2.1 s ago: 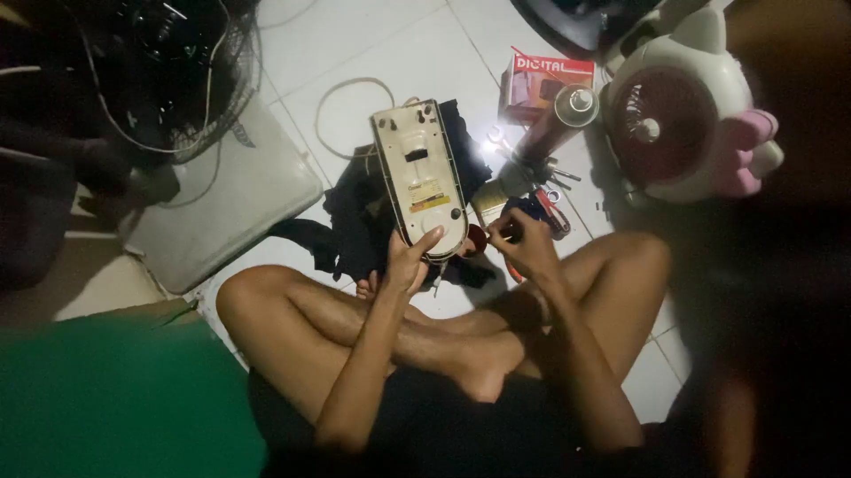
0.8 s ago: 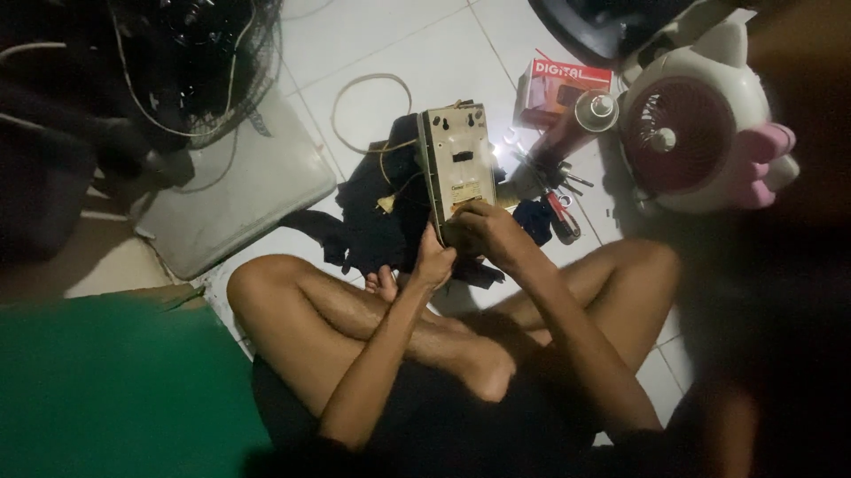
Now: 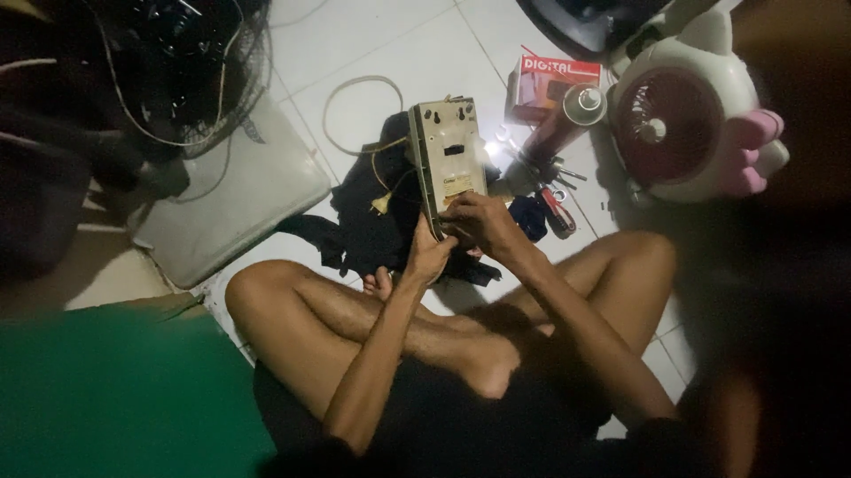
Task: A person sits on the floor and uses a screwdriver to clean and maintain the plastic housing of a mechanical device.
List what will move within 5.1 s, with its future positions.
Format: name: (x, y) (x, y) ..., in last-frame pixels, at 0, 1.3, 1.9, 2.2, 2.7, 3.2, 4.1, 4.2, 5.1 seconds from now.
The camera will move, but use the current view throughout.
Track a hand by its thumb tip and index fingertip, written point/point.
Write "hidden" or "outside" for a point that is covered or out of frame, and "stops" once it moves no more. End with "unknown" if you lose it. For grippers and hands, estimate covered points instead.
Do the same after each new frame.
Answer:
left hand: (459, 244)/(448, 203) (460, 250)/(453, 206) (456, 251)/(451, 202) (462, 245)/(449, 202) (452, 250)/(451, 203) (448, 245)/(442, 205) (454, 238)/(442, 208) (453, 235)/(442, 208) (449, 243)/(403, 202)

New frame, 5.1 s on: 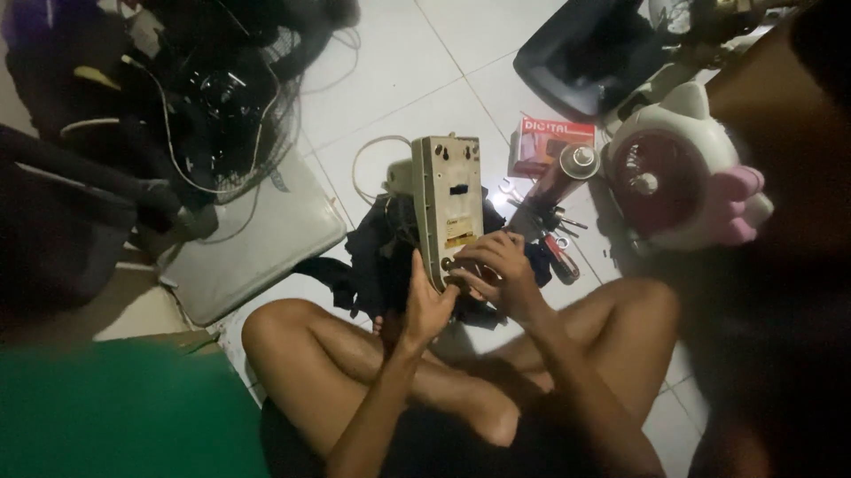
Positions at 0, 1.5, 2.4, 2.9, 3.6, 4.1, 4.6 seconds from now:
cream plastic fan base housing with cord: (448, 208) (453, 227) (441, 218) (441, 221) (440, 220) (447, 222) (458, 218)
small round reddish cup: hidden hidden hidden hidden (479, 281) (494, 264) (496, 245)
left hand: (456, 289)/(413, 249) (451, 302)/(423, 256) (450, 296)/(418, 255) (446, 291)/(418, 254) (444, 272)/(416, 244) (435, 271)/(421, 243) (487, 275)/(470, 219)
right hand: (453, 273)/(454, 259) (454, 283)/(456, 272) (451, 278)/(454, 264) (450, 263)/(459, 269) (499, 282)/(503, 276) (512, 266)/(519, 262) (510, 247)/(522, 240)

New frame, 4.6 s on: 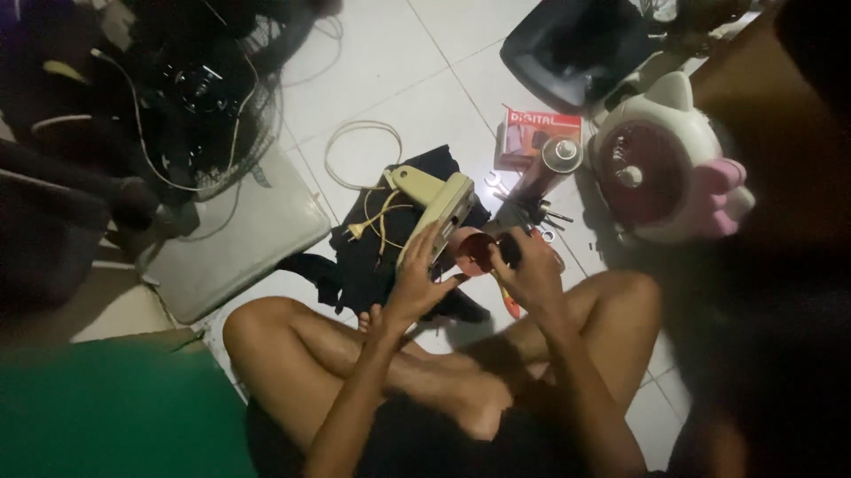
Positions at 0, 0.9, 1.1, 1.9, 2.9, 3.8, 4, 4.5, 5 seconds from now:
cream plastic fan base housing with cord: (436, 223) (433, 226) (433, 226) (438, 216) (435, 238) (434, 254) stops
small round reddish cup: (472, 251) (471, 263) (471, 267) (476, 281) stops
left hand: (467, 279)/(448, 224) (461, 290)/(465, 251) (460, 287)/(464, 262) (453, 218)/(435, 192) (418, 232)/(419, 219) (438, 245)/(427, 238) (441, 249)/(431, 240) stops
right hand: (488, 251)/(500, 244) (474, 263)/(476, 261) (476, 281)/(465, 263) (487, 295)/(490, 291) (459, 259)/(448, 247) (462, 226)/(462, 217) (460, 229)/(461, 221) (462, 233)/(460, 224) (461, 235)/(460, 229)

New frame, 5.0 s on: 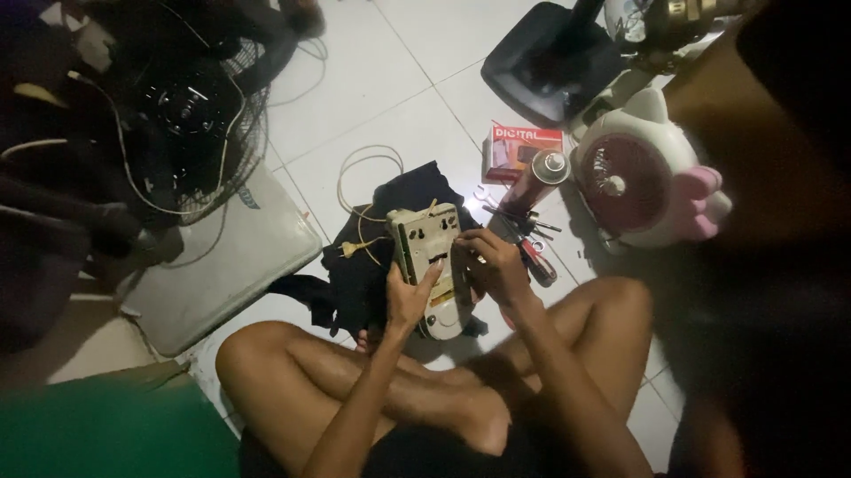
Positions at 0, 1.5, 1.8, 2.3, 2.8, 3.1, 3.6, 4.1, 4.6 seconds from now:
cream plastic fan base housing with cord: (433, 271) (431, 275) (430, 272) (430, 275) (424, 277) (406, 270) (409, 275) (418, 280) (421, 281)
left hand: (443, 267)/(426, 260) (440, 268)/(424, 258) (437, 268)/(423, 258) (439, 268)/(424, 258) (433, 269)/(421, 258) (415, 261)/(398, 254) (418, 268)/(406, 260) (423, 272)/(409, 259) (436, 270)/(404, 254)
right hand: (459, 250)/(458, 245) (456, 243)/(465, 239) (458, 248)/(456, 237) (457, 250)/(455, 239) (447, 246)/(450, 237) (477, 272)/(477, 262) (458, 301)/(461, 294) (465, 298)/(466, 294) (448, 282)/(454, 271)

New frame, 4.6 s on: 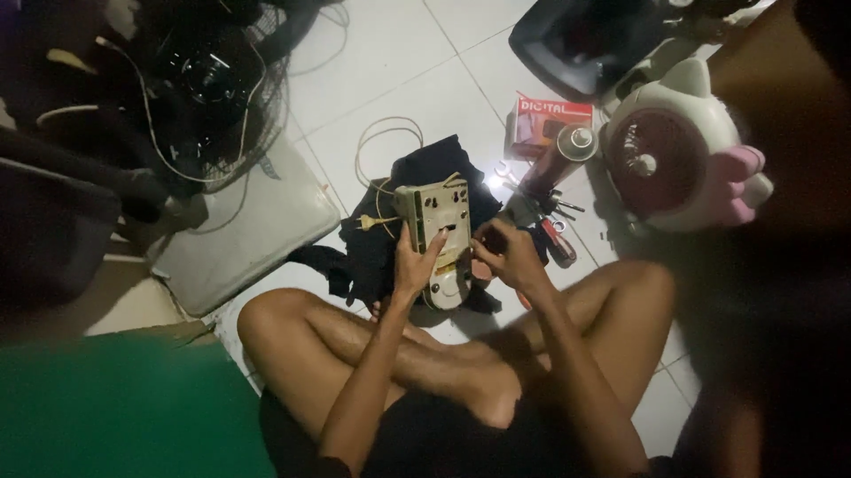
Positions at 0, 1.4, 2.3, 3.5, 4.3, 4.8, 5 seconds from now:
cream plastic fan base housing with cord: (440, 244) (444, 237) (446, 238) (446, 240) (445, 240) (388, 227) (387, 229)
left hand: (456, 232)/(425, 216) (448, 246)/(421, 219) (448, 252)/(425, 217) (438, 258)/(421, 222) (436, 254)/(425, 223) (374, 210)/(376, 216) (374, 213)/(373, 214)
right hand: (468, 245)/(474, 234) (453, 236)/(451, 227) (452, 234)/(451, 230) (450, 235)/(455, 233) (445, 231)/(450, 232) (480, 299)/(486, 302) (442, 301)/(457, 279)

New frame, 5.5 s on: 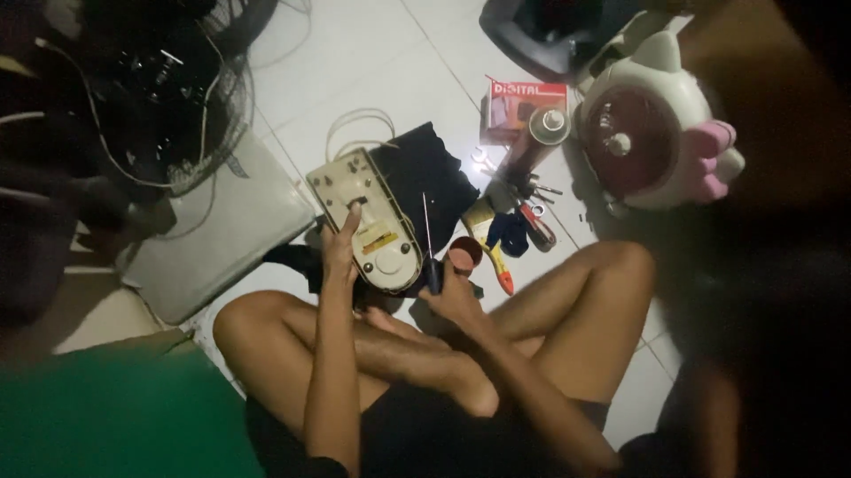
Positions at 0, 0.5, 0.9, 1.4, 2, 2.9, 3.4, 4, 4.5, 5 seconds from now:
cream plastic fan base housing with cord: (366, 220) (388, 209) (397, 217) (402, 215) (405, 219) stops
long screwdriver with dark handle: (431, 260) (457, 279) (477, 307) (463, 215) (446, 206) (458, 249) (462, 248) stops
left hand: (361, 209)/(354, 204) (394, 210)/(382, 203) (400, 220)/(380, 198) (404, 219)/(384, 195) (418, 212)/(367, 169) (396, 197)/(391, 169) (401, 198)/(400, 175) stops
right hand: (424, 290)/(441, 272) (469, 311)/(467, 298) (526, 363)/(520, 343) (449, 237)/(467, 216) (424, 230)/(452, 205) (482, 287)/(480, 246) stops

